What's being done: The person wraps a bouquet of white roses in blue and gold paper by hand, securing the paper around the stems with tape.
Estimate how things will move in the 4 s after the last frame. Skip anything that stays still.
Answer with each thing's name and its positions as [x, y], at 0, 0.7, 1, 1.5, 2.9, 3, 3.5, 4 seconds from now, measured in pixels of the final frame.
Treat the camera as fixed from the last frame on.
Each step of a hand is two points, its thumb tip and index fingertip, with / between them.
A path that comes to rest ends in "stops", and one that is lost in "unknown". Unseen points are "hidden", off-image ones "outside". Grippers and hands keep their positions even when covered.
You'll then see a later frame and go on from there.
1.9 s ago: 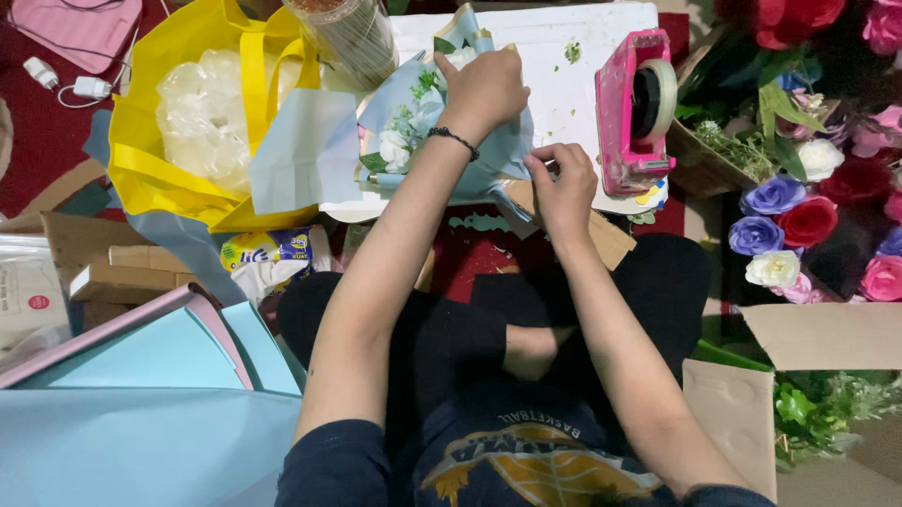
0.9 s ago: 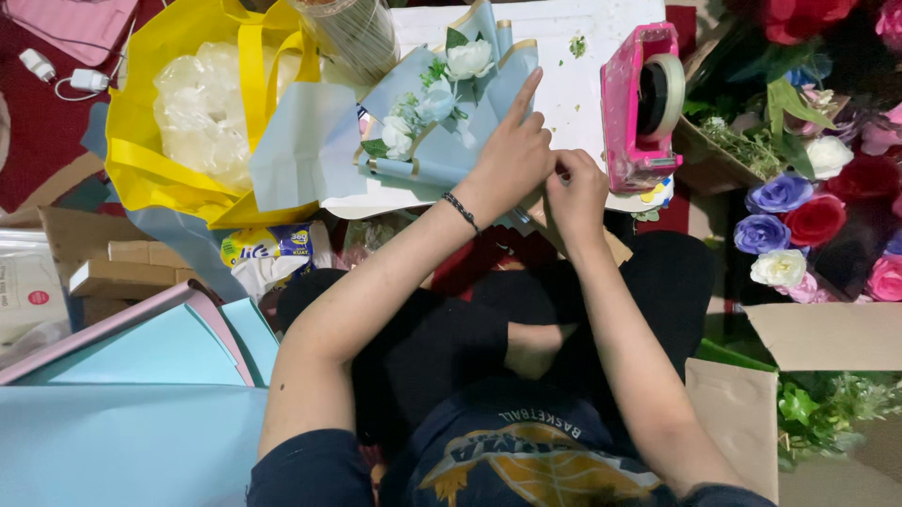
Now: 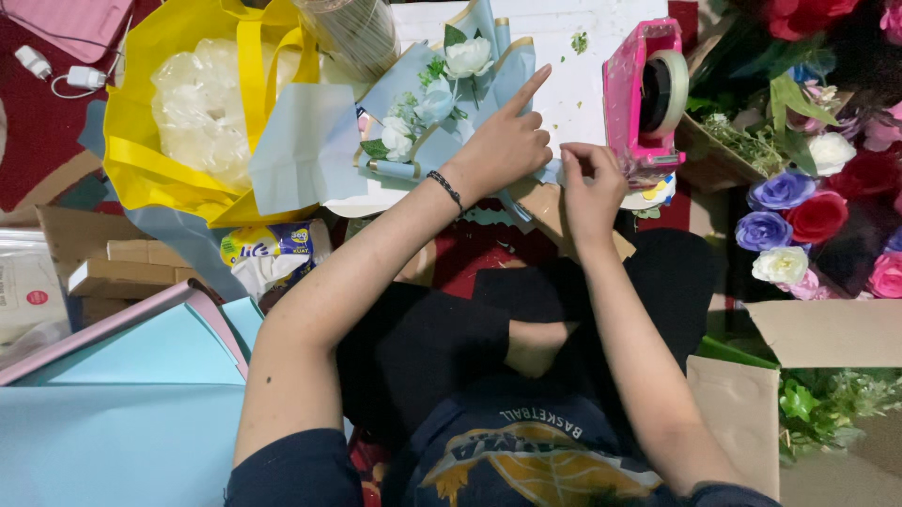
left hand: [526, 131]/[517, 165] [525, 129]/[515, 158] [526, 68]/[541, 73] [543, 88]/[523, 61] [535, 206]/[540, 190] [544, 226]/[542, 201] [520, 199]/[515, 172] [501, 156]/[499, 155]
right hand: [569, 153]/[564, 148] [538, 171]/[548, 173] [531, 169]/[539, 171] [532, 168]/[542, 170] [532, 173]/[537, 161] [530, 173]/[536, 159] [528, 170]/[534, 160] [523, 171]/[529, 158]

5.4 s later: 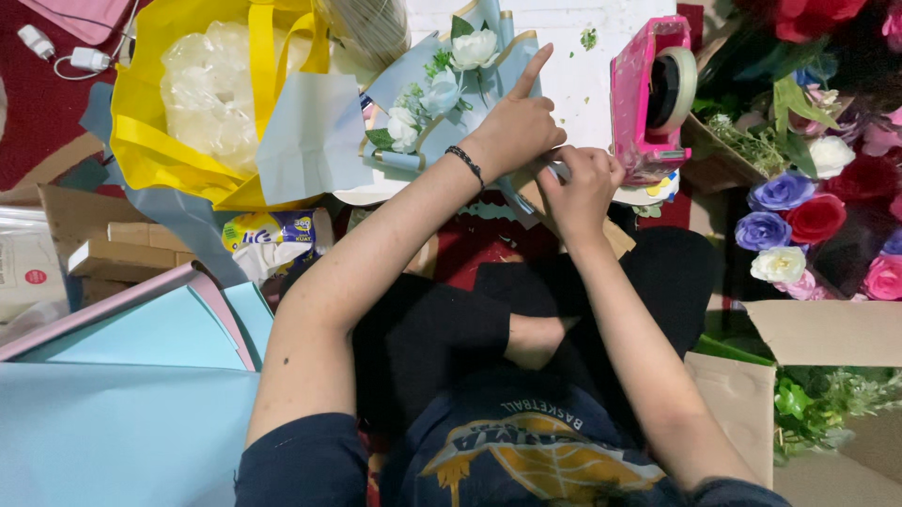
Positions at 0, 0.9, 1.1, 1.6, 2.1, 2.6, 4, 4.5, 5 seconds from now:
left hand: [542, 126]/[531, 152] [535, 128]/[520, 150] [532, 130]/[529, 143] [533, 128]/[518, 144] [538, 125]/[542, 129] [554, 122]/[492, 112] [547, 121]/[562, 115] [524, 131]/[524, 152] [531, 126]/[522, 150]
right hand: [548, 166]/[552, 161] [547, 163]/[547, 162] [546, 166]/[545, 163] [550, 168]/[548, 169] [546, 168]/[540, 155] [547, 171]/[536, 154] [552, 175]/[542, 165] [549, 168]/[546, 154] [547, 169]/[549, 162]

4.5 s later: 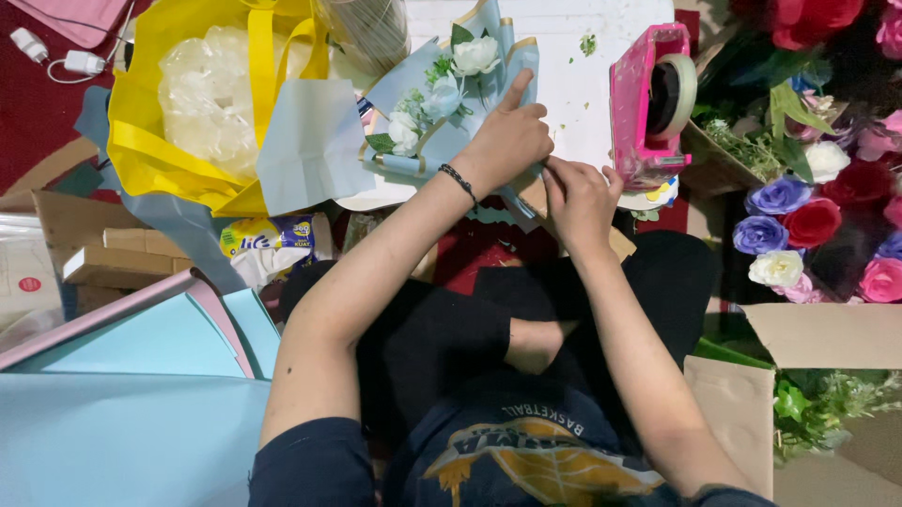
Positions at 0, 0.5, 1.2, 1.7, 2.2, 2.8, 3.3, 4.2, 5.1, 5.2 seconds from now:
strip of clear tape: hidden hidden hidden hidden [684, 137] [664, 173] [660, 167] [659, 170] stops
right hand: [549, 174]/[546, 161] [547, 176]/[550, 168] [629, 167]/[628, 164] [679, 141]/[676, 149] [684, 144]/[680, 159] [684, 192]/[676, 203] [664, 169]/[657, 193] [660, 175]/[653, 182] [660, 179]/[659, 201] [659, 179]/[659, 203]

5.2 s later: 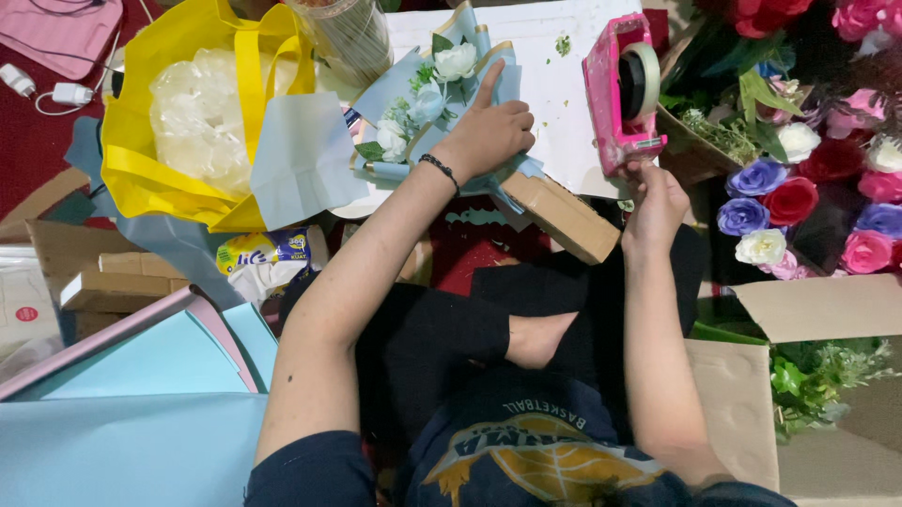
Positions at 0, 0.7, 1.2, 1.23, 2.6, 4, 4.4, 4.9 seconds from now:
strip of clear tape: [643, 159] [647, 163] [640, 166] [650, 172] [525, 134] [526, 129] [523, 131] [521, 138]
left hand: [509, 127]/[510, 149] [506, 129]/[511, 150] [504, 129]/[509, 151] [504, 128]/[510, 150] [524, 137]/[530, 137] [524, 145]/[529, 116] [516, 164]/[512, 125] [509, 109]/[509, 132]
right hand: [646, 164]/[647, 187] [652, 166]/[659, 197] [645, 187]/[645, 218] [650, 188]/[651, 218] [515, 165]/[539, 141] [512, 160]/[536, 144] [513, 157]/[540, 137] [520, 147]/[543, 146]

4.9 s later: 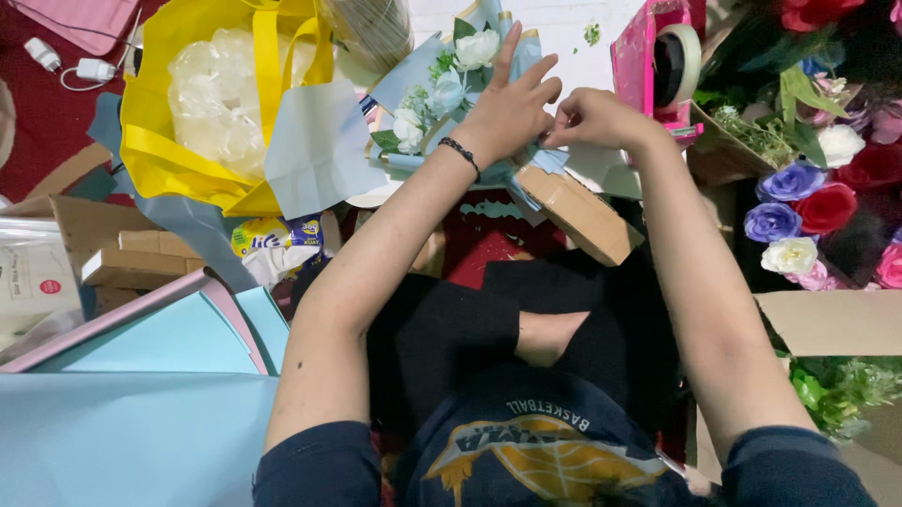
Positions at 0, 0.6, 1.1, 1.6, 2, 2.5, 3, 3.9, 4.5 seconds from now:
white rose bouquet in blue and gold paper: [479, 121] [479, 122] [479, 121] [478, 122] [478, 122] [492, 116] [510, 130] [480, 149] [454, 161]
left hand: [534, 104]/[533, 127] [536, 100]/[530, 125] [536, 99]/[534, 124] [541, 103]/[529, 125] [544, 101]/[537, 122] [549, 151]/[582, 66] [521, 212]/[506, 230] [527, 221]/[518, 191] [530, 217]/[519, 190]
right hand: [544, 144]/[568, 144] [553, 139]/[556, 146] [555, 144]/[548, 150] [556, 148]/[551, 154] [513, 202]/[540, 152] [518, 203]/[554, 168] [517, 237]/[553, 207] [552, 225]/[552, 209] [526, 242]/[528, 201]

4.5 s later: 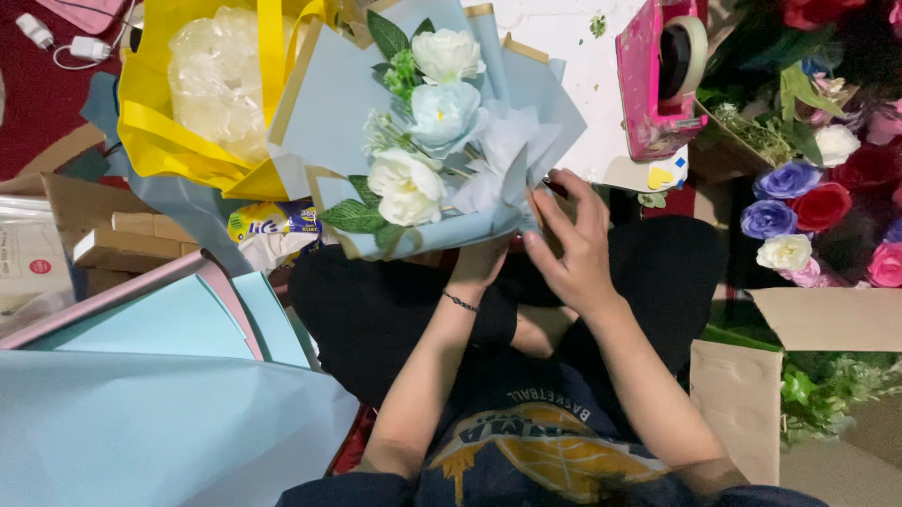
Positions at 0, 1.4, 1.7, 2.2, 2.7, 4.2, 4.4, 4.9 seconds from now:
white rose bouquet in blue and gold paper: [458, 148] [526, 127] [530, 126] [536, 164] [548, 169] [510, 149] stops
left hand: [532, 208]/[522, 181] [543, 195]/[527, 187] [563, 212]/[536, 195] [547, 203]/[535, 191] [546, 208]/[531, 197] [516, 197]/[510, 214] [514, 193]/[518, 191] [519, 196]/[517, 204]
right hand: [530, 230]/[533, 189] [537, 209]/[551, 211] [536, 213]/[555, 209] [537, 234]/[556, 220] [563, 235]/[578, 218] [712, 85]/[712, 109] [712, 120]/[711, 132] [685, 138]/[685, 157]

